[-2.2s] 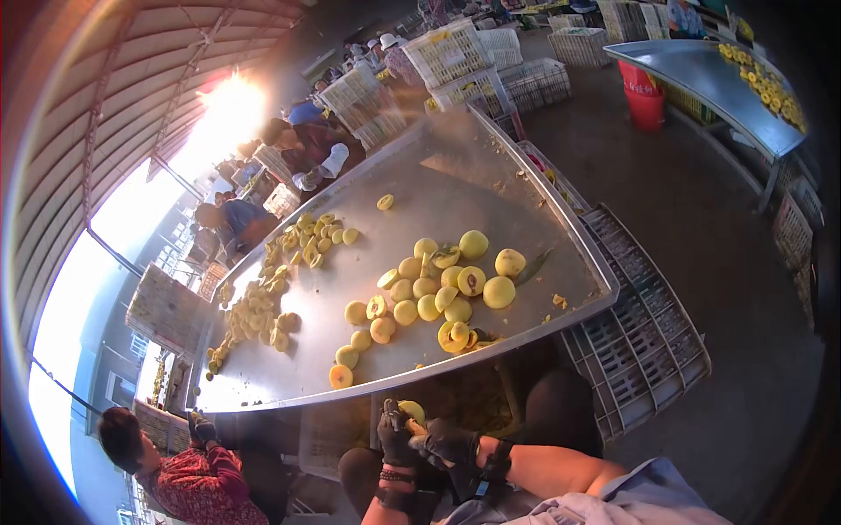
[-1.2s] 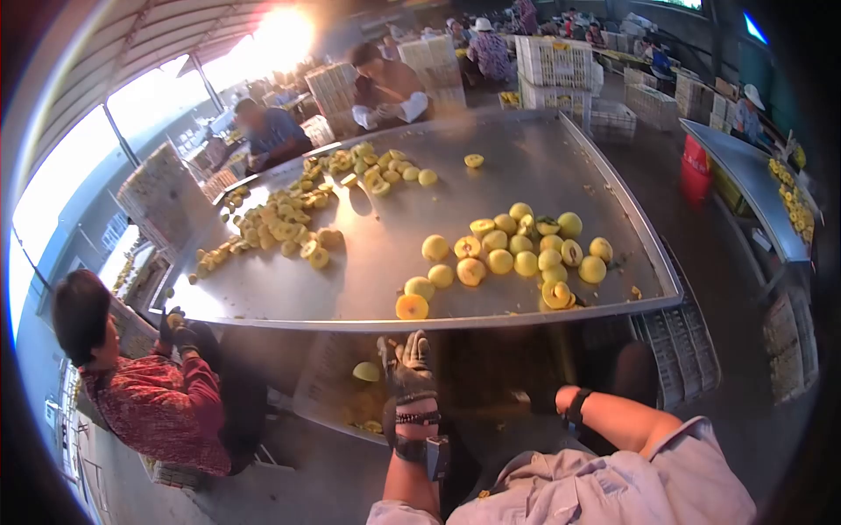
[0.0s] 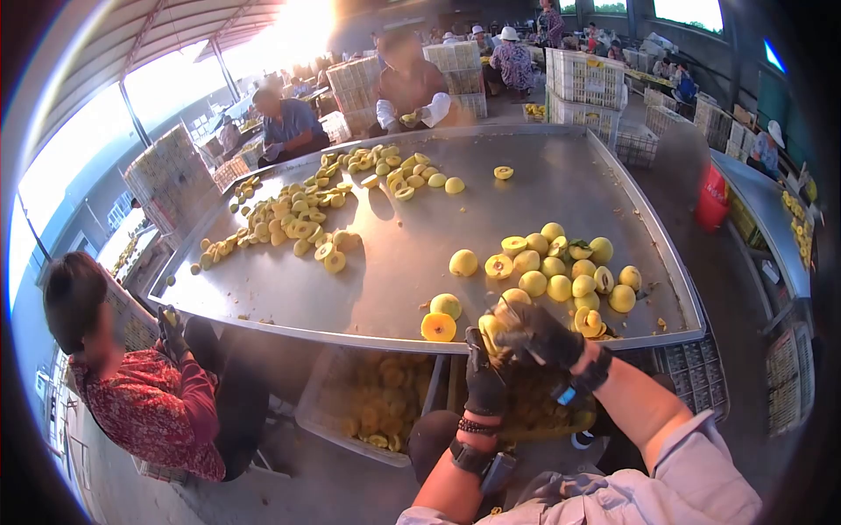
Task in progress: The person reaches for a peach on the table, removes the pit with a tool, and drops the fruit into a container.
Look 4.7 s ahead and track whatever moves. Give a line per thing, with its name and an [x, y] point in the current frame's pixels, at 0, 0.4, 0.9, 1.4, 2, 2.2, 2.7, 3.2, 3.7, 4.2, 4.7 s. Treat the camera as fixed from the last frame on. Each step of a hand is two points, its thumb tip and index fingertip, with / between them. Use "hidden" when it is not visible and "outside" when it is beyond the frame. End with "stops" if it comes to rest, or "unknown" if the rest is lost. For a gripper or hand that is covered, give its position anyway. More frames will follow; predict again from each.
pitting tool: [507, 312] [565, 335] [562, 363] [551, 364] [553, 380] [556, 380] [559, 397] [545, 382] [457, 331] [463, 317] [535, 352]
yellow peach half: [493, 332] [541, 349] [534, 358] [526, 354] [526, 361] [527, 361] [530, 374] [427, 368] hidden hidden hidden
orange-fleshed peach half: [438, 327] [438, 327] [438, 327] [438, 327] [438, 327] [438, 327] [438, 327] [438, 327] [438, 327] [467, 334] [506, 367]
left hand: [477, 329]/[497, 317] [536, 346]/[554, 335] [562, 367]/[548, 346] [549, 359]/[539, 345] [535, 356]/[527, 344] [541, 356]/[527, 341] [541, 363]/[540, 364] [416, 363]/[434, 355] [421, 361]/[434, 355] [429, 359]/[439, 351] [532, 368]/[503, 342]
right hand: [498, 337]/[494, 322] [557, 351]/[562, 327] [563, 389]/[567, 366] [558, 385]/[558, 369] [552, 401]/[556, 382] [551, 401]/[552, 384] [551, 408]/[545, 409] [543, 397]/[533, 396] [468, 339]/[457, 324] [471, 332]/[464, 318] [525, 364]/[535, 353]

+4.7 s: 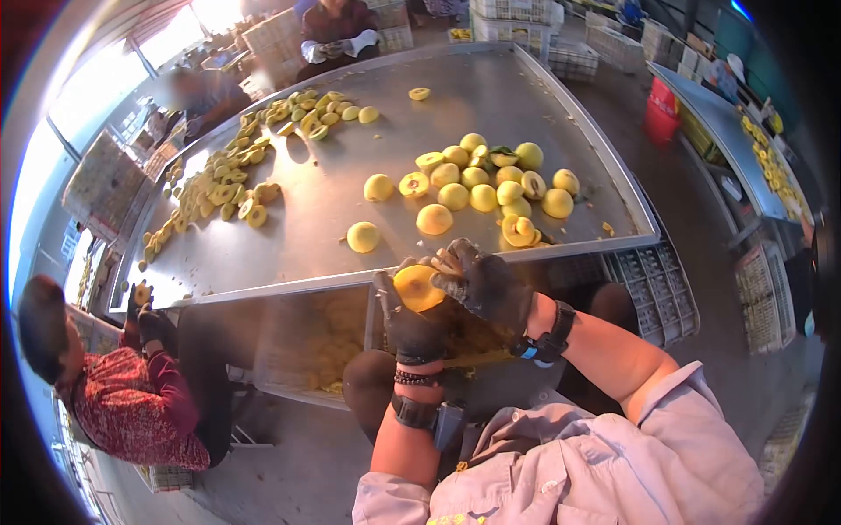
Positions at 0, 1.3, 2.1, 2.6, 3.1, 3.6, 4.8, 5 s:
pitting tool: [447, 266] [482, 283] [440, 234] [419, 218] [465, 273] [471, 295] [480, 304] [481, 304]
orange-fleshed peach half: [418, 287] [441, 297] [312, 314] hidden hidden hidden hidden hidden
yellow-orange peach half: [434, 219] [434, 219] [434, 219] [423, 222] [437, 271] [451, 281] [461, 301] [465, 296]
left hand: [444, 284]/[406, 259] [417, 275]/[432, 272] [328, 306]/[350, 292] [387, 276]/[414, 273] [446, 281]/[434, 259] [474, 289]/[428, 259] [446, 279]/[451, 273] [454, 281]/[462, 284]
right hand: [436, 281]/[448, 268] [481, 305]/[483, 284] [449, 251]/[443, 233] [428, 232]/[422, 214] [460, 290]/[463, 254] [471, 315]/[477, 297] [481, 322]/[484, 307] [481, 324]/[483, 309]

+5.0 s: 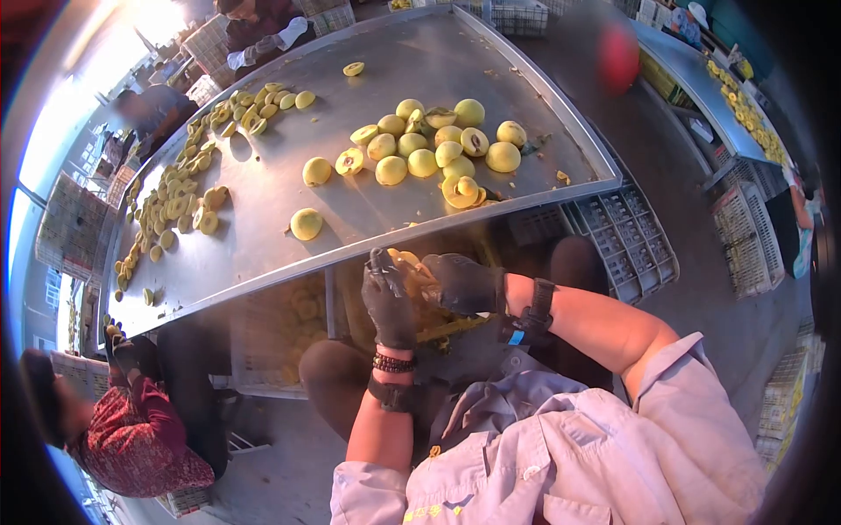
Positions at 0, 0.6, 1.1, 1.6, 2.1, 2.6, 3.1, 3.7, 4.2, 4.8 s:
pitting tool: [423, 276] [431, 275] [423, 280] [423, 295] [372, 172] [397, 255] [417, 259] [413, 276] [413, 268] [404, 242]
yellow peach half: [390, 171] [390, 171] [390, 171] [390, 171] [385, 168] [377, 262] [394, 258] [394, 263] [394, 253] [395, 267]
left hand: [386, 256]/[399, 257] [394, 254]/[399, 252] [396, 265]/[385, 248] [386, 267]/[387, 265] [325, 259]/[344, 250] [349, 249]/[355, 233] [390, 257]/[387, 239] [387, 262]/[376, 248] [383, 253]/[384, 241] [377, 251]/[388, 243]
right hand: [426, 296]/[427, 280] [431, 302]/[428, 296] [416, 302]/[423, 304] [415, 314]/[425, 317] [384, 175]/[384, 175] [359, 243]/[364, 247] [424, 282]/[428, 259] [418, 298]/[418, 276] [420, 288]/[419, 269] [410, 261]/[408, 239]

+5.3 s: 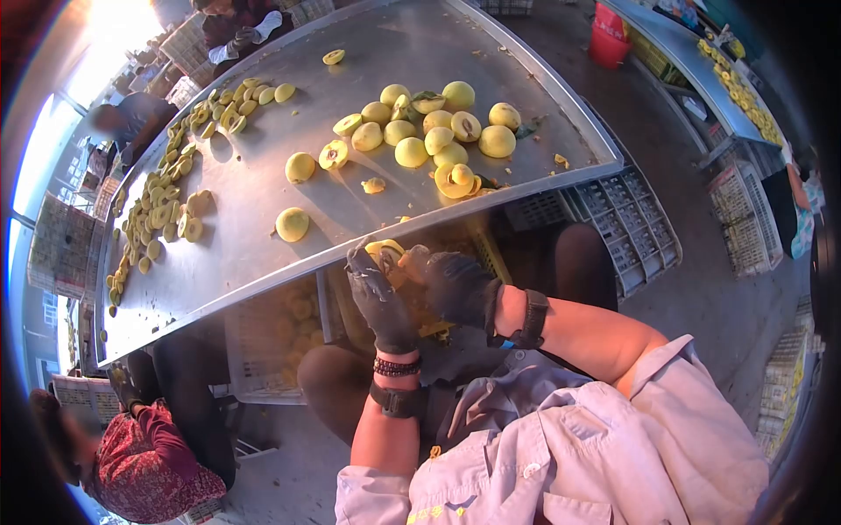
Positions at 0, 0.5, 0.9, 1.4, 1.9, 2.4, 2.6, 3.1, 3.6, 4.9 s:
pitting tool: [407, 264] [416, 272] [409, 278] [419, 278] [416, 280] [425, 278] [423, 281] [419, 290] [447, 307] [323, 157]
yellow peach half: [385, 257] [391, 259] [387, 262] [401, 265] [396, 263] [403, 260] [402, 260] [403, 263] [256, 324] hidden
yellow peach half with pit: [334, 154] [334, 154] [334, 154] [334, 154] [334, 154] [334, 154] [334, 154] [334, 154] [334, 154] [338, 171]
left hand: [366, 260]/[368, 242] [376, 262]/[361, 246] [387, 266]/[359, 248] [379, 255]/[387, 251] [388, 260]/[375, 250] [391, 255]/[384, 246] [391, 256]/[385, 250] [388, 259]/[396, 252] [246, 322]/[267, 297] [298, 268]/[313, 255]
right hand: [418, 291]/[413, 265] [431, 293]/[424, 267] [422, 303]/[417, 276] [422, 309]/[414, 287] [417, 303]/[417, 288] [424, 302]/[424, 303] [419, 300]/[422, 300] [415, 304]/[416, 314] [443, 317]/[437, 315] [340, 171]/[338, 161]

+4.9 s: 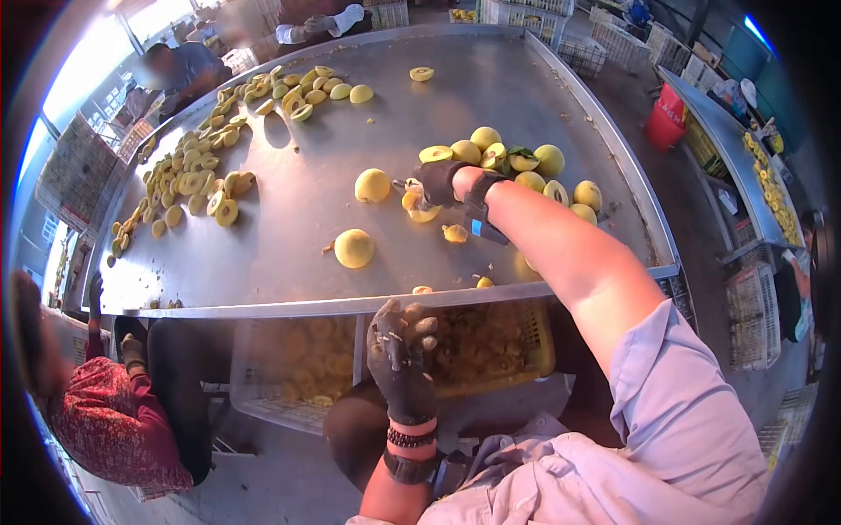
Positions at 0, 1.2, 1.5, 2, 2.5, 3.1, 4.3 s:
pitting tool: [409, 185] [522, 341] [523, 325] [481, 349] [474, 338] [492, 354] [490, 220]
yellow peach half with pit: [420, 205] [481, 331] [481, 344] [458, 341] [455, 334] [475, 347] hidden
left hand: [388, 320]/[399, 303] [503, 360]/[474, 313] [493, 364]/[470, 317] [453, 347]/[440, 315] [460, 341]/[424, 312] [461, 338]/[466, 328] [395, 327]/[419, 312]
right hand: [425, 208]/[423, 194] [498, 344]/[493, 339] [511, 345]/[509, 346] [488, 363]/[491, 343] [496, 358]/[490, 338] [495, 380]/[488, 359] [498, 230]/[493, 221]

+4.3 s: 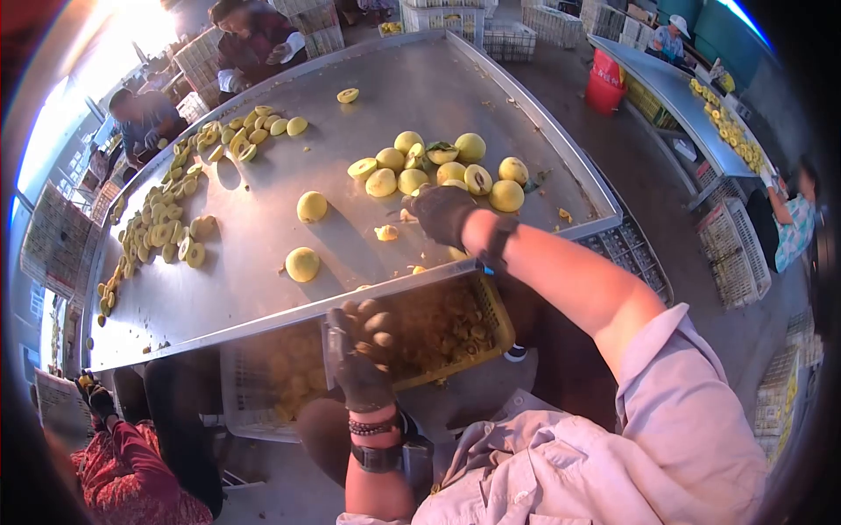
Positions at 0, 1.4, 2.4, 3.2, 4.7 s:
pitting tool: [410, 213] [407, 318] [445, 341] [368, 260] [414, 302]
yellow peach half: [423, 194] [389, 323] [267, 363] hidden hidden
yellow peach half: [381, 182] [381, 182] [381, 182] [324, 256] [377, 315]
left hand: [328, 318]/[352, 304] [385, 321]/[369, 300] [274, 356]/[294, 331] [334, 307]/[351, 285] [386, 325]/[361, 295]
right hand: [418, 220]/[414, 214] [419, 344]/[412, 322] [447, 345]/[438, 336] [342, 257]/[334, 252] [414, 318]/[416, 298]

